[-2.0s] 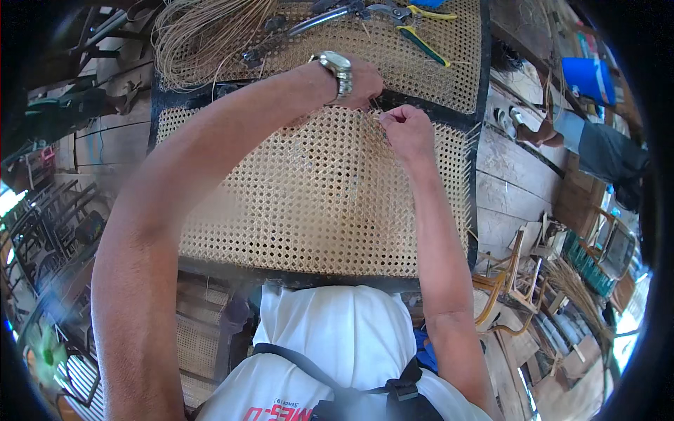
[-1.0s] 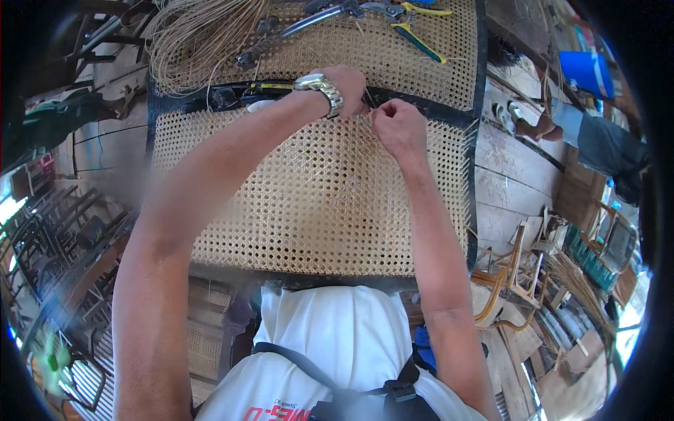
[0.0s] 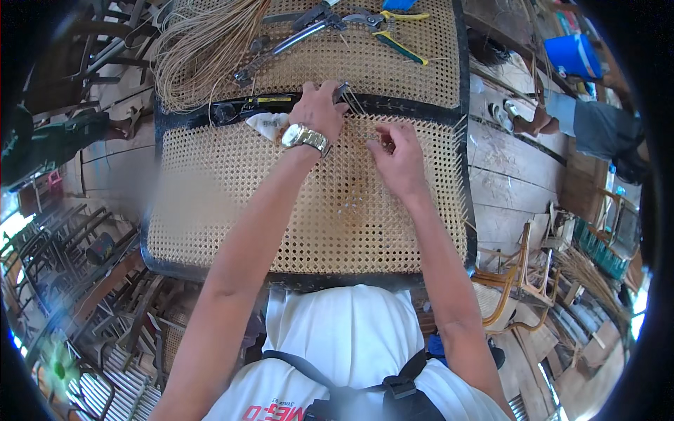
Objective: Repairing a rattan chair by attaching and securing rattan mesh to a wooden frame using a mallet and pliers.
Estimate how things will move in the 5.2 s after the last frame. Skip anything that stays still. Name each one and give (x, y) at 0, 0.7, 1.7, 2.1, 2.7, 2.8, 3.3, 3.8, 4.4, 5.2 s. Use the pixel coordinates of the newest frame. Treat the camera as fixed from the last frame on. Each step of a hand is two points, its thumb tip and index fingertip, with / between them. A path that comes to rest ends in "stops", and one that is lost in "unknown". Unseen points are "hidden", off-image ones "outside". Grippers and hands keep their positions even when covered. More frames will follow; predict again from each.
small metal knife: (341, 91) (354, 98) (342, 89) (349, 87) hidden hidden hidden hidden hidden (363, 104)
blue sponge: (399, 4) (399, 4) (399, 4) (399, 4) (468, 43) (469, 52) (354, 109) (339, 77) outside (400, 17)
left hand: (340, 106)/(329, 86) (348, 107)/(344, 97) (359, 106)/(345, 104) (362, 99)/(348, 101) (253, 165)/(240, 165) (207, 204)/(198, 207) (193, 217)/(190, 229) (192, 213)/(188, 226) (193, 219)/(192, 234) (355, 110)/(352, 103)
right hand: (372, 142)/(382, 131) (393, 145)/(396, 142) (350, 169)/(353, 160) (397, 10)/outside (468, 55)/(479, 28) (467, 65)/(480, 30) (374, 117)/(359, 114) (358, 91)/(341, 81) (396, 4)/outside (395, 45)/outside

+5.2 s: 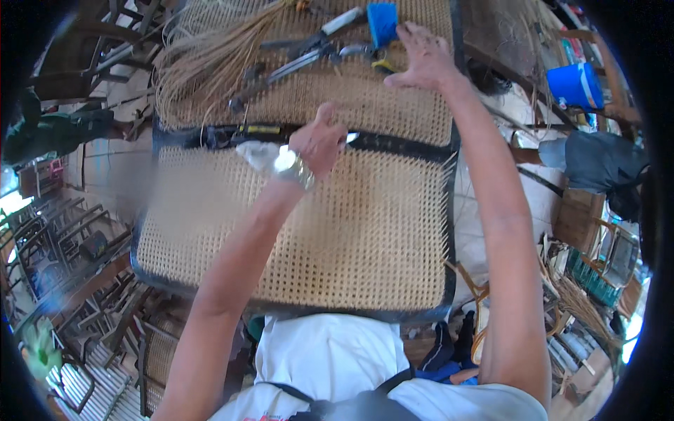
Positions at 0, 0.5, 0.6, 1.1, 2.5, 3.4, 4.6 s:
small metal knife: (350, 138) (325, 130) (327, 131) (330, 124) (346, 130) (219, 158) (318, 122)
yellow and green handled pruning shears: (379, 58) (398, 90) (404, 126) (384, 151) (381, 84) stops
left hand: (340, 144)/(339, 137) (336, 139)/(332, 135) (336, 138)/(330, 135) (341, 131)/(330, 131) (343, 143)/(341, 146) (240, 150)/(238, 152) (322, 132)/(317, 123)
right hand: (387, 76)/(399, 25) (405, 110)/(412, 93) (411, 133)/(409, 130) (395, 159)/(391, 151) (355, 152)/(355, 146) (361, 154)/(366, 143) (352, 139)/(364, 138)

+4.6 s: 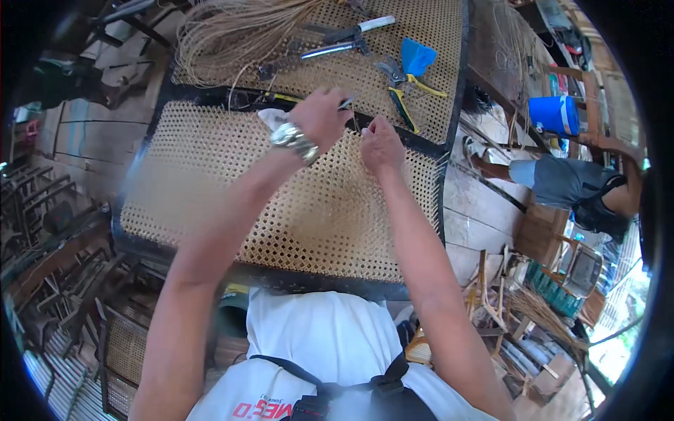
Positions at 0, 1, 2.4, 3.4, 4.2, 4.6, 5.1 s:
small metal knife: (345, 103) (367, 130) (353, 98) (355, 118) (356, 113) (328, 117) (282, 126)
yellow and green handled pruning shears: (402, 84) (420, 102) (388, 147) (404, 86) stops
left hand: (349, 113)/(344, 105) (355, 123)/(360, 121) (355, 116)/(346, 113) (348, 120)/(348, 114) (347, 128)/(343, 129) (339, 109)/(325, 111) (300, 129)/(290, 128)
right hand: (364, 127)/(374, 129) (420, 112)/(431, 94) (393, 167)/(389, 146) (397, 107)/(410, 88) (359, 137)/(362, 136) (364, 137)/(368, 134) (365, 138)/(373, 134)

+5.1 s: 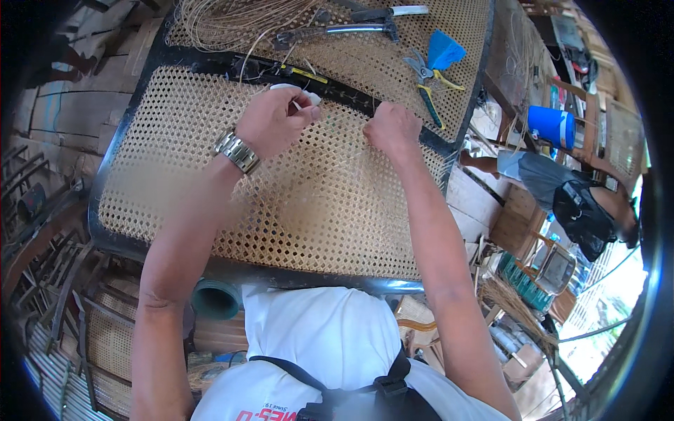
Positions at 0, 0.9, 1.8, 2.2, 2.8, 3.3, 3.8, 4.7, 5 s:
small metal knife: (296, 105) (292, 100) (297, 109) (373, 98) (369, 91) (376, 98) (376, 82) (358, 77) hidden
yellow and green handled pruning shears: (430, 80) (430, 80) (430, 80) (430, 80) (427, 127) (416, 136) (412, 136) (401, 131) (424, 76)
left hand: (318, 111)/(304, 109) (317, 106)/(300, 105) (318, 117)/(304, 111) (362, 111)/(360, 91) (366, 108)/(356, 101) (368, 105)/(370, 95) (369, 94)/(358, 88) (358, 87)/(350, 86) (362, 80)/(361, 65)
right hand: (377, 127)/(386, 123) (382, 128)/(384, 124) (380, 118)/(386, 122) (408, 104)/(449, 90) (436, 147)/(429, 126) (425, 151)/(416, 148) (423, 153)/(411, 142) (413, 151)/(405, 134) (419, 97)/(441, 77)

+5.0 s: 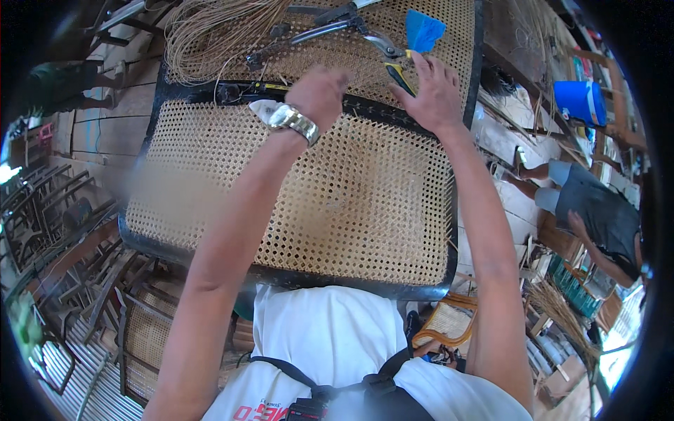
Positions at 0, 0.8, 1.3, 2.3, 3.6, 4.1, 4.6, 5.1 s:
small metal knife: hidden hidden hidden hidden hidden (368, 166) (375, 159) (377, 152)
black and yellow screwdriver: (274, 86) (274, 86) (274, 86) (274, 86) (273, 86) (434, 152) (417, 141) (411, 117)
left hand: (334, 80)/(332, 66) (346, 112)/(339, 114) (338, 100)/(327, 99) (252, 99)/(245, 103) (242, 113)/(234, 112) (347, 166)/(361, 149) (357, 163)/(365, 135) (363, 155)/(365, 132)
right hand: (399, 83)/(418, 55) (352, 124)/(357, 118) (358, 121)/(361, 116) (365, 117)/(368, 111) (285, 90)/(291, 76) (434, 163)/(433, 160) (407, 141)/(405, 133) (404, 121)/(405, 113)

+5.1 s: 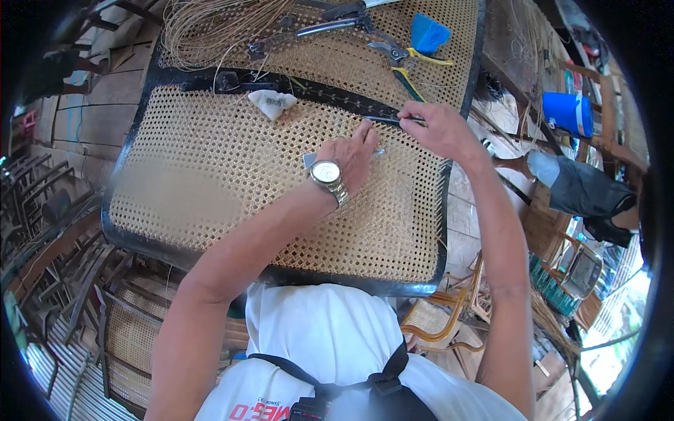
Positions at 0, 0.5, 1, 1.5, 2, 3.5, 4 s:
small metal knife: (377, 153) (311, 159) (313, 159) (305, 166) (307, 169) stops
black and yellow screwdriver: (417, 122) (405, 121) (391, 121) (434, 92) (423, 93) (398, 103) (414, 98)
left hand: (362, 154)/(366, 131) (362, 160)/(359, 154) (365, 152)/(369, 134) (365, 156)/(362, 131) (365, 153)/(362, 128) stops
right hand: (408, 124)/(408, 117) (371, 127)/(373, 121) (369, 115)/(373, 115) (430, 72)/(411, 97) (406, 69)/(401, 97) (418, 62)/(415, 93) (389, 73)/(384, 99)

